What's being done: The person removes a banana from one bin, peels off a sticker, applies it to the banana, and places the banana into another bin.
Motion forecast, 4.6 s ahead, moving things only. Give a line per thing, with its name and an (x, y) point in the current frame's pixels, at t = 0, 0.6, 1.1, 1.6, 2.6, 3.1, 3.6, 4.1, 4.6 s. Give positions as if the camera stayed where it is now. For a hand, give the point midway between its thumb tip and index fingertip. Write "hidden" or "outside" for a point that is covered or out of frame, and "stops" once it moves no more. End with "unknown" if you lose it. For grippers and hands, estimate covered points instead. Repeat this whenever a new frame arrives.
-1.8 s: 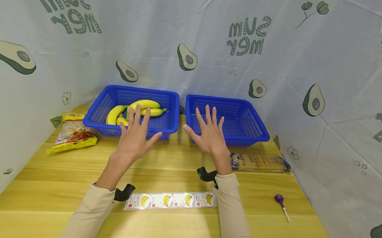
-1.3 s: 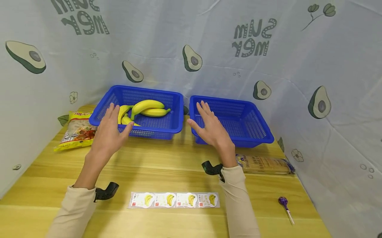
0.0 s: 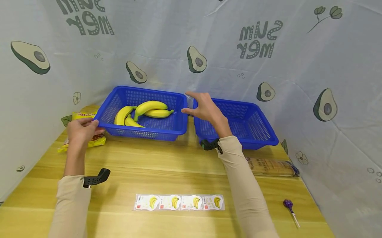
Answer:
yellow banana: (150, 105) (150, 105) (150, 105) (150, 105) (147, 106) (150, 106) (152, 99) (158, 100) (164, 111)
right hand: (190, 102) (175, 98) (167, 98) (164, 101) (163, 108) (165, 105) (169, 97) (176, 99) (182, 109)

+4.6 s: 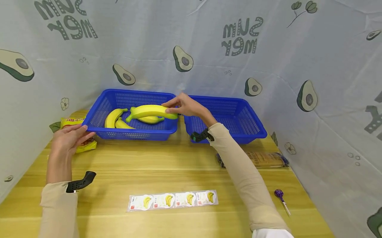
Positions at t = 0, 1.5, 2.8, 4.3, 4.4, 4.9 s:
yellow banana: (152, 110) (170, 141) (178, 156) (179, 159) stops
left hand: (92, 125) (95, 127) (161, 155) (174, 162) stops
right hand: (170, 108) (191, 141) (198, 156) (197, 162) stops

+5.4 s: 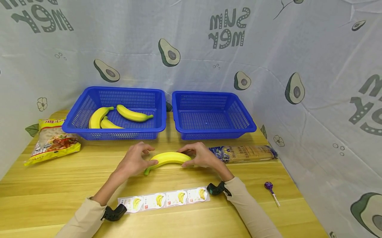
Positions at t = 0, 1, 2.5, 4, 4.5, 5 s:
white banana sticker: (198, 194) (198, 194) (198, 194) (192, 186) (192, 182) (190, 178)
strip of banana stickers: (165, 200) (165, 200) (166, 205) (160, 195) (160, 192) (158, 191)
left hand: (163, 157) (190, 190) (191, 200) (187, 186) (186, 182) (185, 180)
right hand: (186, 160) (187, 158) (188, 157) (186, 164) (189, 179) (189, 179)

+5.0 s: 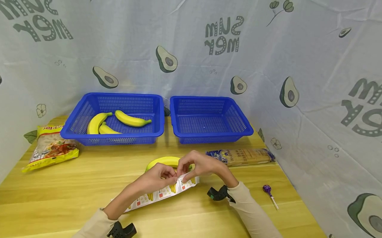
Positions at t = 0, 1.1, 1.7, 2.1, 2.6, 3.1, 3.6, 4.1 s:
white banana sticker: (188, 181) (187, 183) (188, 182) (188, 180) (189, 180) (188, 179) (185, 178) (179, 171)
strip of banana stickers: (157, 194) (157, 192) (156, 198) (158, 203) stops
left hand: (184, 183) (183, 182) (182, 187) (184, 193) (185, 197) (186, 195) (184, 179) (177, 172)
right hand: (187, 182) (192, 181) (193, 179) (194, 178) (193, 177) (193, 176) (190, 175) (189, 168)

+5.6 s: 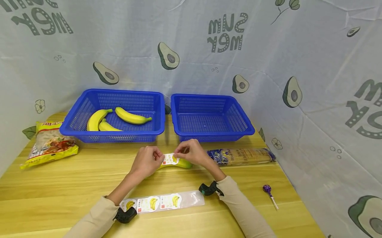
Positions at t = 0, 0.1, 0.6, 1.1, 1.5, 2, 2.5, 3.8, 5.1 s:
left hand: (168, 159) (168, 159) (168, 159) (168, 158) (171, 159) (173, 160) (172, 161) (171, 162) (176, 161)

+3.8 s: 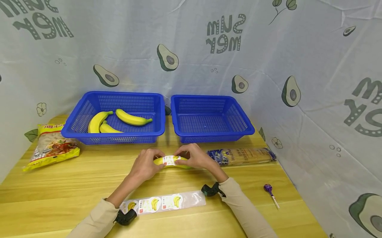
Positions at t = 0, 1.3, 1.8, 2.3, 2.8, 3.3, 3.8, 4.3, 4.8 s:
yellow banana: (169, 161) (175, 162) (182, 161) (193, 158) (201, 143) (199, 129) (195, 112) (192, 99) (190, 107)
white banana sticker: (171, 160) (177, 162) (184, 162) (197, 161) (205, 146) (203, 132) (198, 115) (194, 103) (192, 108)
left hand: (172, 162) (176, 162) (178, 152) (176, 139) (183, 135) (186, 134) stops
right hand: (180, 160) (182, 157) (188, 156) (200, 155) (210, 142) (208, 128) (205, 111) (202, 99) (200, 104)

